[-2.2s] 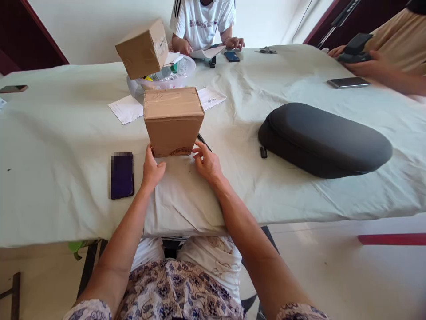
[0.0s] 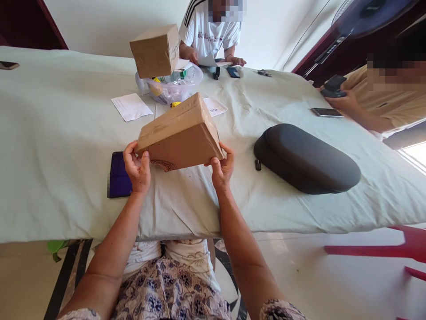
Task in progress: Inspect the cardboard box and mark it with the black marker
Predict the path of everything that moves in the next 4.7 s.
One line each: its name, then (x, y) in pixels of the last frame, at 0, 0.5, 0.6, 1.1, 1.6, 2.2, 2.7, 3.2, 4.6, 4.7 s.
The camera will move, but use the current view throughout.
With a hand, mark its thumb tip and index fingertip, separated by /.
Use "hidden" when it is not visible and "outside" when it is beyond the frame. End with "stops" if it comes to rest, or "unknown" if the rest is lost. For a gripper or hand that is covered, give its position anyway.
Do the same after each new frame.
taped cardboard box with scribbled corner: (180, 135) (176, 145) (179, 145) (176, 145) (172, 143) (168, 145) (176, 137) (183, 136) (173, 136) (173, 136)
left hand: (146, 154)/(137, 145) (153, 158)/(143, 149) (159, 162)/(148, 154) (181, 168)/(153, 153) (159, 157)/(145, 142) (171, 166)/(153, 141) (178, 169)/(173, 152) (182, 171)/(181, 158) (151, 155)/(144, 148) (149, 154)/(143, 148)
right hand: (213, 158)/(218, 145) (200, 159)/(202, 155) (206, 159)/(208, 148) (184, 166)/(211, 149) (204, 161)/(205, 150) (190, 170)/(192, 163) (196, 165)/(211, 153) (202, 159)/(214, 144) (192, 159)/(199, 145) (188, 161)/(195, 146)

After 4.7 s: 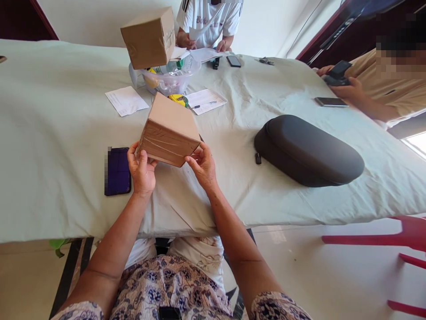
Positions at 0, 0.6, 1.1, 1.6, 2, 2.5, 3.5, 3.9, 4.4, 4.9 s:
taped cardboard box with scribbled corner: (169, 131) (168, 130) (171, 130) (170, 130) (175, 127) (179, 129) (185, 134) (186, 139) (174, 142) (178, 140)
left hand: (144, 150)/(138, 144) (153, 152)/(148, 153) (172, 158)/(151, 143) (170, 160)/(141, 140) (177, 167)/(143, 140) (173, 165)/(143, 138) (144, 155)/(159, 139) (156, 155)/(154, 137) (136, 150)/(147, 150) (143, 149)/(145, 140)
right hand: (185, 157)/(193, 141) (186, 155)/(191, 141) (181, 161)/(183, 152) (178, 164)/(178, 155) (177, 168)/(175, 160) (171, 171)/(172, 162) (220, 147)/(221, 144) (220, 146)/(219, 150) (205, 151)/(208, 142) (207, 150)/(210, 137)

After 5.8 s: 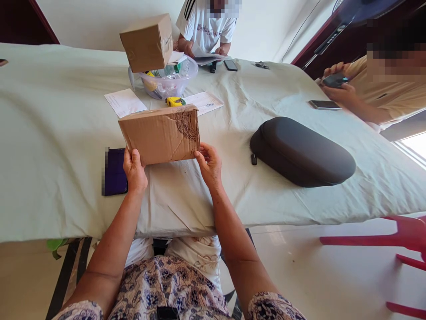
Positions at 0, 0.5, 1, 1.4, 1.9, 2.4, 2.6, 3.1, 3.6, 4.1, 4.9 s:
taped cardboard box with scribbled corner: (161, 135) (169, 133) (166, 136) (166, 135) (169, 139) stops
left hand: (135, 149)/(133, 141) (157, 152)/(138, 140) (171, 159)/(132, 144) (167, 158)/(131, 143) (148, 153)/(136, 146) (143, 151)/(138, 147) (145, 152)/(139, 148) (152, 158)/(142, 149) (153, 154)/(131, 143) (168, 161)/(131, 144) (151, 157)/(136, 145)
right hand: (195, 152)/(196, 145) (198, 150)/(201, 145) (174, 158)/(197, 149) (179, 155)/(195, 150) (202, 148)/(199, 153) (202, 157)/(198, 151) (202, 157)/(197, 155) (209, 155)/(206, 150) (203, 151)/(197, 148) (173, 160)/(204, 139) (203, 152)/(209, 144)

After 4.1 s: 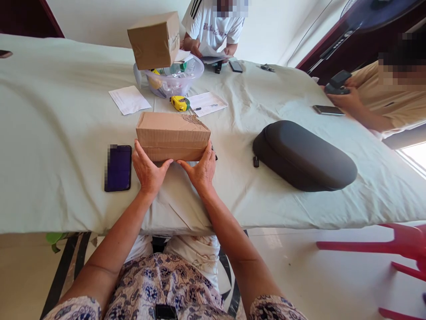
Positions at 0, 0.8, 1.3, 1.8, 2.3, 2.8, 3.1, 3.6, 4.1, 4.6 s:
left hand: (171, 160)/(135, 140) (155, 154)/(141, 142) (145, 152)/(142, 142) (148, 155)/(145, 151) (162, 153)/(139, 140) (171, 158)/(138, 139) (173, 159)/(139, 140) (154, 150)/(136, 140) (149, 149)/(140, 142) (150, 154)/(140, 145)
right hand: (176, 159)/(208, 139) (207, 152)/(213, 144) (217, 148)/(213, 147) (201, 158)/(197, 157) (198, 153)/(202, 150) (183, 156)/(202, 147) (179, 159)/(202, 146) (203, 149)/(205, 143) (203, 150)/(204, 148) (196, 158)/(197, 157)

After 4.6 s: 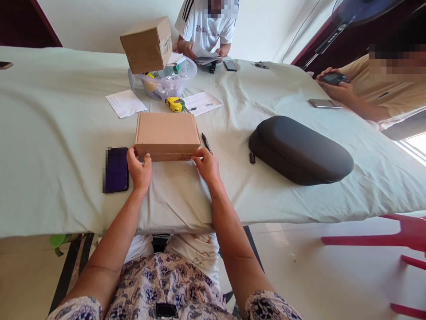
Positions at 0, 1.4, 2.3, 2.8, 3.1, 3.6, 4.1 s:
taped cardboard box with scribbled corner: (167, 136) (167, 134) (170, 138) (162, 134) (159, 132) (171, 132) (173, 134)
left hand: (147, 156)/(137, 147) (174, 163)/(161, 146) (160, 158)/(155, 145) (143, 153)/(138, 141) (136, 151)/(133, 137) (143, 152)/(143, 140) (140, 151)/(142, 144)
right hand: (193, 157)/(193, 156) (191, 152)/(212, 132) (198, 148)/(196, 144) (187, 152)/(186, 145) (188, 153)/(186, 145) (169, 165)/(204, 137) (178, 164)/(197, 143)

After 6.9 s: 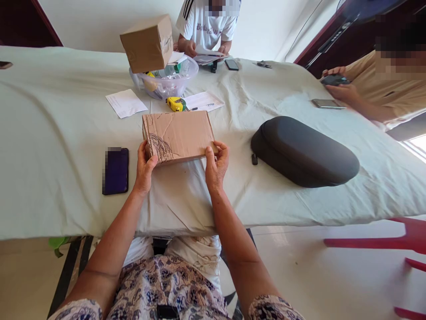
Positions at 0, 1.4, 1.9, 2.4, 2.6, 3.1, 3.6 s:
black marker: (206, 145) (206, 145) (206, 145) (219, 159) (220, 168) (167, 181) (161, 177)
left hand: (153, 157)/(147, 140) (151, 148)/(144, 134) (152, 152)/(143, 139) (156, 157)/(152, 151) (157, 156)/(153, 158) (152, 162)/(152, 155) (142, 159)/(139, 151)
right hand: (208, 147)/(212, 143) (204, 150)/(204, 149) (204, 156)/(201, 151) (214, 150)/(223, 147) (237, 149)/(239, 156) (175, 174)/(174, 171) (166, 172)/(161, 170)

